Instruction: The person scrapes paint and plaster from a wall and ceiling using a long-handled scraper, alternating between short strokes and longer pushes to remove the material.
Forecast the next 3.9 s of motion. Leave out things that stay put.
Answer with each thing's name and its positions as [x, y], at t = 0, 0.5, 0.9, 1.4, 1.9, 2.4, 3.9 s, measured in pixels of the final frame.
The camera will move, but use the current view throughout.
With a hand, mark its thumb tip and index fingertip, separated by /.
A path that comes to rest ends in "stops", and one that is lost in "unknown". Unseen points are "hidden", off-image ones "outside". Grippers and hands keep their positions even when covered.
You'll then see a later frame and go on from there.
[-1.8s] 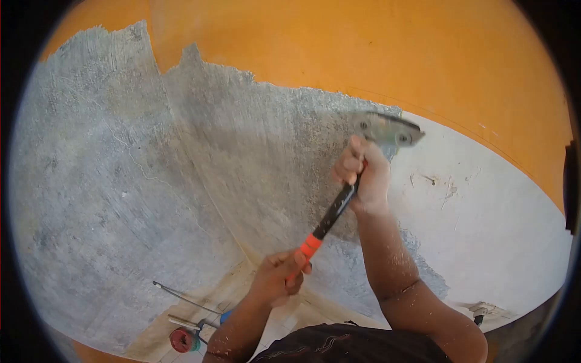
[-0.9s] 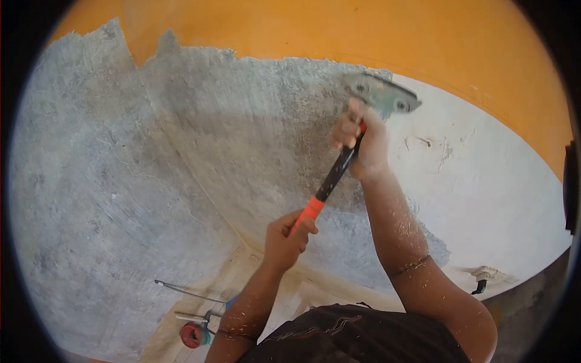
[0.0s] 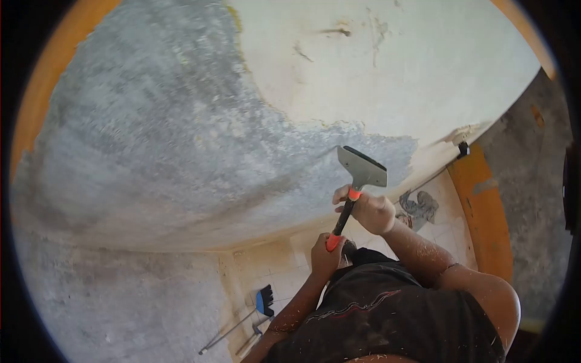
long-handled scraper with black and orange grip: [352, 198] [368, 198] [375, 187] [377, 181] [373, 186] [374, 184] [372, 182]
left hand: [343, 239]/[334, 239] [369, 241]/[365, 245] [379, 230]/[377, 240] [389, 226]/[388, 235] [387, 230]/[385, 239] stops
right hand: [370, 200]/[344, 192] [377, 174]/[370, 189] [380, 166]/[378, 183] [384, 163]/[383, 181] [379, 166]/[376, 185] [375, 171]/[374, 190] [373, 166]/[379, 190]

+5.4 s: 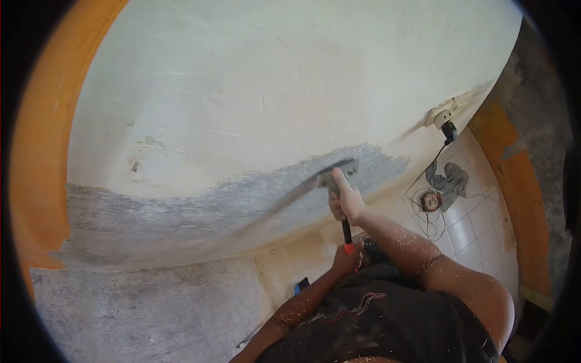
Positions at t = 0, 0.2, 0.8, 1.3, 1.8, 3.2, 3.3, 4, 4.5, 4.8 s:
long-handled scraper with black and orange grip: [343, 205] [335, 190] [356, 207] [347, 194] [345, 197] [318, 212] [322, 215] [294, 209] [333, 204] [360, 211]
left hand: [362, 241]/[360, 254] [355, 228]/[352, 241] [370, 244]/[368, 254] [364, 232]/[363, 246] [364, 237]/[359, 248] [345, 244]/[341, 255] [347, 248]/[344, 260] [328, 238]/[326, 249] [334, 251]/[324, 247] [352, 250]/[352, 230]
right hand: [337, 169]/[341, 197] [328, 150]/[333, 185] [352, 163]/[354, 193] [342, 153]/[347, 187] [338, 153]/[344, 187] [301, 169]/[311, 201] [307, 173]/[317, 204] [266, 169]/[283, 203] [312, 241]/[316, 237] [356, 231]/[358, 224]

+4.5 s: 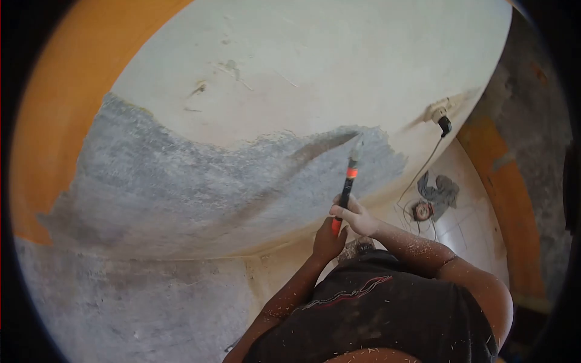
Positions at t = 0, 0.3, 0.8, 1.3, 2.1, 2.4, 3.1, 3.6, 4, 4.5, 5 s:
long-handled scraper with black and orange grip: [350, 180] [374, 186] [383, 199] [384, 190] [388, 183] [389, 184] [388, 173] [369, 167] [367, 176] [367, 167] [366, 175]
left hand: [348, 228]/[337, 225] [365, 225]/[364, 208] [394, 184]/[388, 194] [397, 177]/[389, 183] [400, 171]/[392, 177] [401, 172]/[394, 176] [399, 162]/[397, 169] [376, 148]/[373, 162] [373, 155]/[371, 170] [371, 143]/[372, 164] [372, 152]/[372, 170]
right hand: [333, 210]/[335, 208] [371, 204]/[372, 198] [383, 228]/[385, 234] [378, 218]/[379, 225] [384, 210]/[384, 219] [384, 207]/[384, 215] [397, 193]/[398, 196] [379, 190]/[378, 209] [379, 197]/[378, 217] [377, 191]/[378, 210] [380, 199]/[378, 218]

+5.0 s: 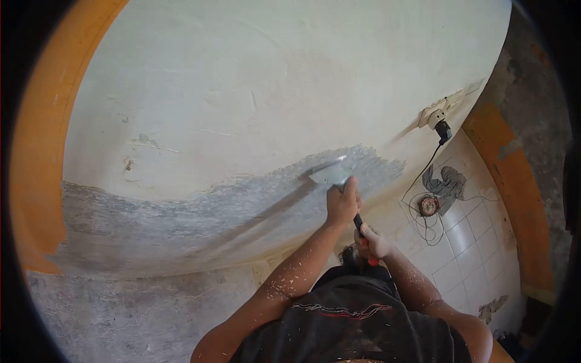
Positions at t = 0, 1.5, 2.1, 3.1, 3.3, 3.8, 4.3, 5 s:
long-handled scraper with black and orange grip: [348, 201] [349, 196] [349, 194] [345, 195] [344, 205] [342, 198] [340, 210] [344, 204]
left hand: [353, 176]/[353, 197] [353, 173]/[351, 191] [353, 168]/[355, 186] [348, 172]/[349, 194] [346, 179]/[345, 201] [344, 174]/[343, 198] [346, 184]/[343, 204] [349, 176]/[349, 198]

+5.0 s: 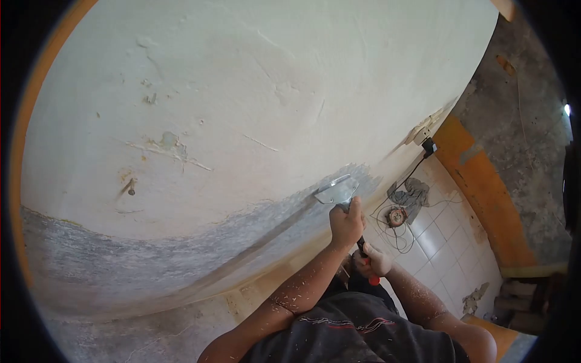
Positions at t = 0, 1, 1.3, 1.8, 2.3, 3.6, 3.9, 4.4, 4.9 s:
long-handled scraper with black and orange grip: [351, 222] [356, 219] [357, 219] [361, 211] [358, 216] [359, 218] [361, 211] [357, 222] [341, 226]
left hand: [356, 194]/[358, 216] [360, 192]/[363, 211] [360, 193]/[362, 214] [366, 184]/[368, 204] [358, 191]/[362, 209] [364, 190]/[365, 211] [364, 183]/[365, 206] [359, 193]/[361, 212] [338, 201]/[339, 219]
right hand: [368, 242]/[367, 264] [373, 237]/[375, 256] [375, 234]/[376, 254] [379, 230]/[384, 251] [376, 231]/[383, 253] [374, 235]/[379, 255] [376, 230]/[380, 251] [374, 233]/[377, 253] [376, 254]/[375, 260]

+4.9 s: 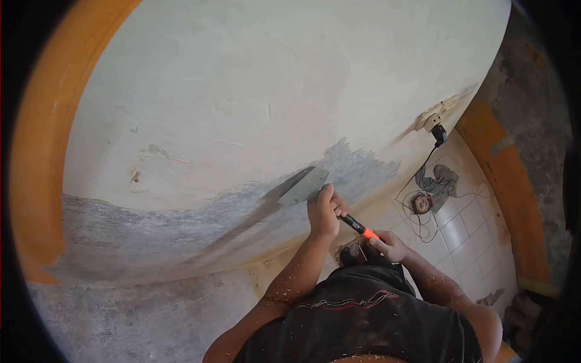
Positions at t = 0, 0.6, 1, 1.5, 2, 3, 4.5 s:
long-handled scraper with black and orange grip: [334, 210] [344, 207] [340, 205] [340, 204] [339, 207] [339, 206] [352, 196]
left hand: [328, 186]/[328, 203] [344, 179]/[342, 196] [340, 178]/[338, 196] [340, 176]/[339, 194] [338, 178]/[335, 196] [338, 177]/[335, 196] [353, 169]/[347, 189]

